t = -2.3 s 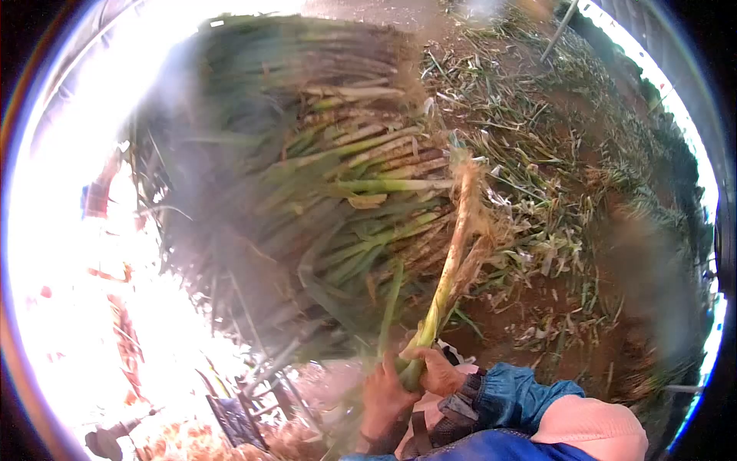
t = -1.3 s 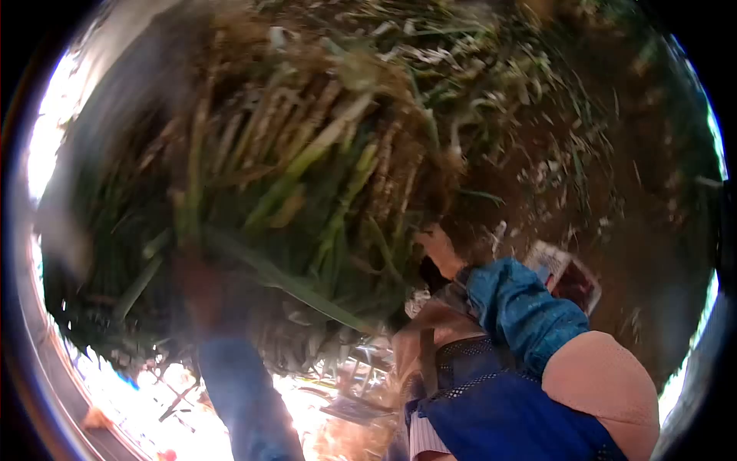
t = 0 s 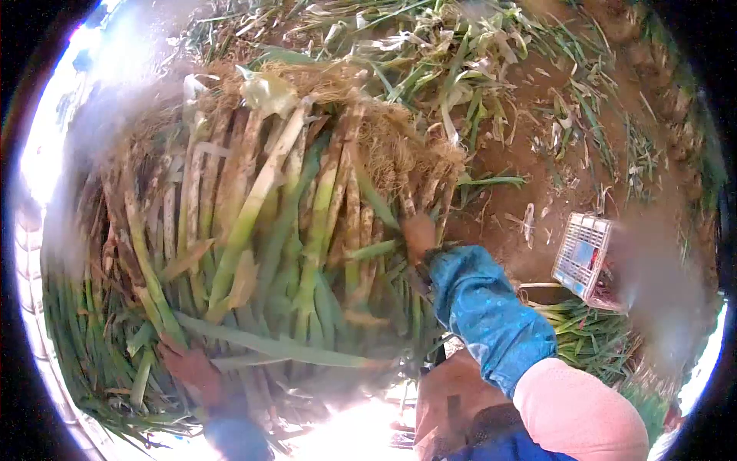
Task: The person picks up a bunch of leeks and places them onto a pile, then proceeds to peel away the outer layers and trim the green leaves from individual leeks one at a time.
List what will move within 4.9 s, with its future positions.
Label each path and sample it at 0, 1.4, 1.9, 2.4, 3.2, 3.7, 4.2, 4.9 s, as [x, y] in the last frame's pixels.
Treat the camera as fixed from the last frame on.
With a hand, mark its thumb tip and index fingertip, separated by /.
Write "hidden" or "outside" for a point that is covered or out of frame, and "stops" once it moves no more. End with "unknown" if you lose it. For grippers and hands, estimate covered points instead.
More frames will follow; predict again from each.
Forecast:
bunch of unpeeled leeks: [153, 288] hidden [97, 288] hidden hidden hidden hidden hidden

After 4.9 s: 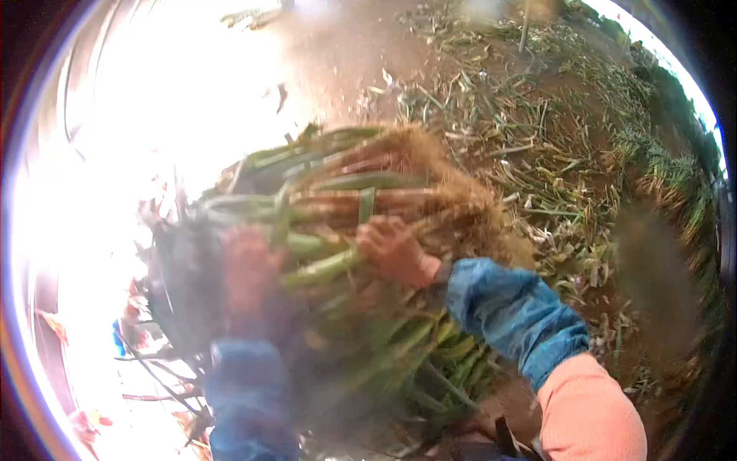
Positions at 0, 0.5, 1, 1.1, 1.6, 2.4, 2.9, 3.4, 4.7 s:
left hand: [290, 250]/[264, 225] [315, 277]/[283, 271] [257, 227]/[234, 212] [247, 254]/[227, 246] [255, 284]/[236, 280] outside outside/[447, 460] outside outside
right hand: [364, 265]/[365, 243] [316, 218]/[333, 183] [352, 249]/[355, 229] [354, 246]/[356, 227] [395, 274]/[396, 240] outside outside outside outside

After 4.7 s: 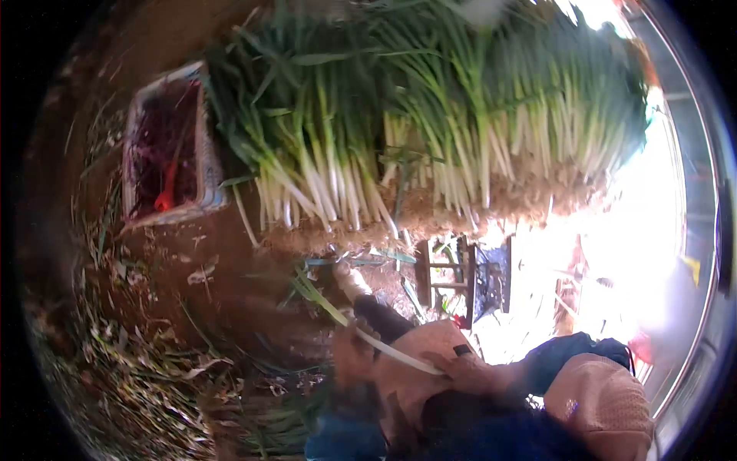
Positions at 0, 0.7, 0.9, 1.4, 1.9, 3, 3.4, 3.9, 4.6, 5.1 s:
thin peeled leek: [359, 333] [371, 177] [371, 177] [371, 177] [371, 177] [371, 177] hidden hidden hidden hidden
air peeling gun with metal nozzle: hidden hidden hidden hidden hidden [580, 299] [353, 425] outside outside outside
left hand: [348, 322]/[356, 315] [397, 210]/[386, 190] [392, 270]/[378, 258] [391, 299]/[380, 292] [367, 309]/[356, 300] [354, 447]/[338, 436] outside outside outside outside
right hand: [428, 382]/[420, 359] [445, 280]/[451, 251] [423, 208]/[438, 180] [393, 174]/[397, 174] [453, 301]/[447, 293] [564, 319]/[565, 321] [405, 444]/[407, 434] outside outside outside

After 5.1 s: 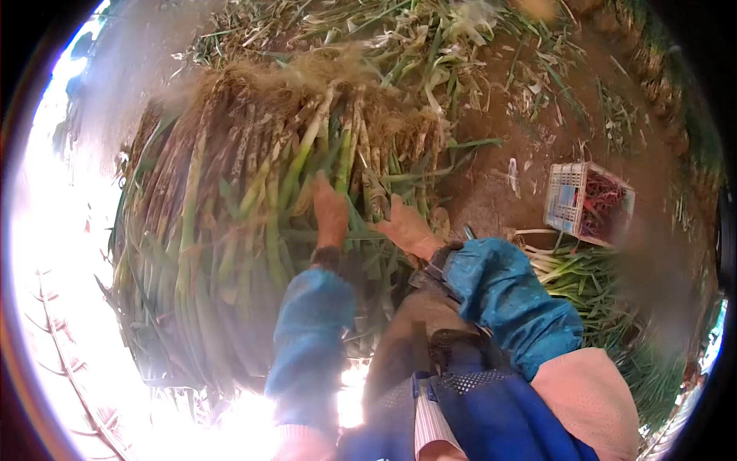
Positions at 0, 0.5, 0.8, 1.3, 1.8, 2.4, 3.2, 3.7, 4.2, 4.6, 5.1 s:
air peeling gun with metal nozzle: [378, 202] [403, 240] [392, 265] [395, 279] [383, 260] [372, 233] [380, 236] [369, 254] [397, 276] [404, 286] [388, 274]
leek with roots: [344, 161] [347, 177] [352, 190] [353, 200] [348, 219] [345, 238] [409, 211] stops
thick leek with roots: [192, 190] [192, 190] [192, 190] [192, 190] [192, 190] [192, 190] [192, 190] [253, 205] [357, 213] [347, 223] [345, 220]
left hand: [335, 192]/[326, 175] [346, 230]/[342, 228] [363, 240]/[345, 235] [366, 249]/[355, 250] [359, 272]/[358, 270] [359, 302]/[360, 299] [326, 267]/[328, 263] [245, 253]/[234, 249] [359, 257]/[358, 254] [348, 275]/[337, 259] [349, 272]/[336, 267]
right hand: [382, 223]/[395, 207] [416, 279]/[426, 257] [414, 309]/[423, 282] [419, 319]/[427, 289] [409, 300]/[414, 273] [385, 260]/[397, 237] [389, 264]/[399, 228] [387, 299]/[393, 259] [417, 315]/[428, 278] [422, 331]/[432, 296] [402, 315]/[410, 289]

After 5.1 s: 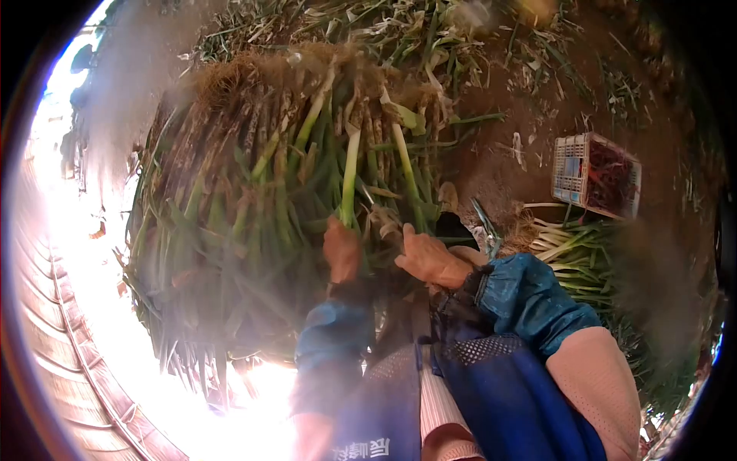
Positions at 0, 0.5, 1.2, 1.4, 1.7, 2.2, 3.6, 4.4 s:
air peeling gun with metal nozzle: [387, 222] [382, 228] [384, 253] [382, 231] [391, 254] [392, 246] [361, 236] [343, 176]
thick leek with roots: [349, 182] [349, 180] [346, 175] [352, 177] [354, 172] [354, 168] [318, 213] [319, 224]
left hand: [352, 226]/[340, 222] [349, 226]/[335, 222] [348, 221]/[337, 215] [352, 223]/[342, 215] [356, 220]/[357, 214] [359, 214]/[349, 205] [327, 271]/[329, 260] [334, 289]/[331, 269]
right hand: [401, 261]/[410, 238] [402, 265]/[410, 243] [407, 292]/[413, 270] [398, 268]/[406, 247] [416, 295]/[423, 270] [414, 287]/[420, 256] [387, 276]/[393, 237] [359, 203]/[363, 172]

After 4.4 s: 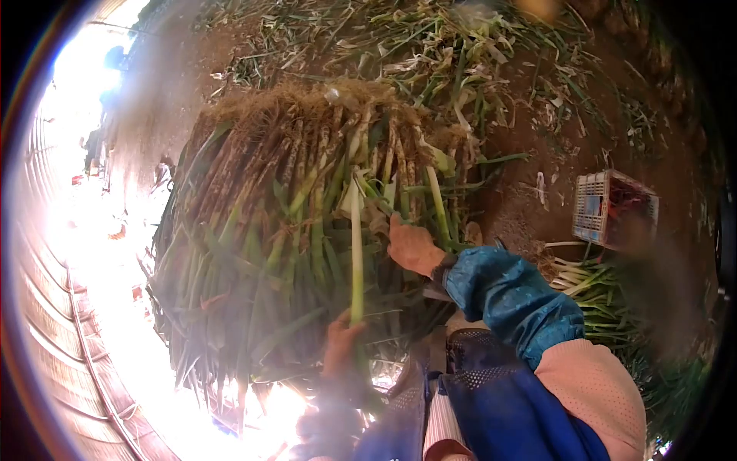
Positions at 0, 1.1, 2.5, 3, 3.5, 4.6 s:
air peeling gun with metal nozzle: [379, 219] [382, 224] [377, 276] [366, 264] [395, 262] [410, 237]
thick leek with roots: [357, 265] [369, 268] [451, 205] stops
leek with roots: [302, 194] [302, 194] [302, 194] [329, 206] [360, 217] [383, 211]
left hand: [366, 326]/[364, 307] [374, 321]/[372, 305] [364, 285]/[361, 270] [328, 248]/[319, 246] [362, 281]/[349, 265] [379, 251]/[378, 247]
right hand: [393, 245]/[398, 216] [397, 250]/[404, 220] [402, 312]/[405, 284] [391, 308]/[396, 272] [413, 299]/[424, 264] [429, 273]/[436, 252]

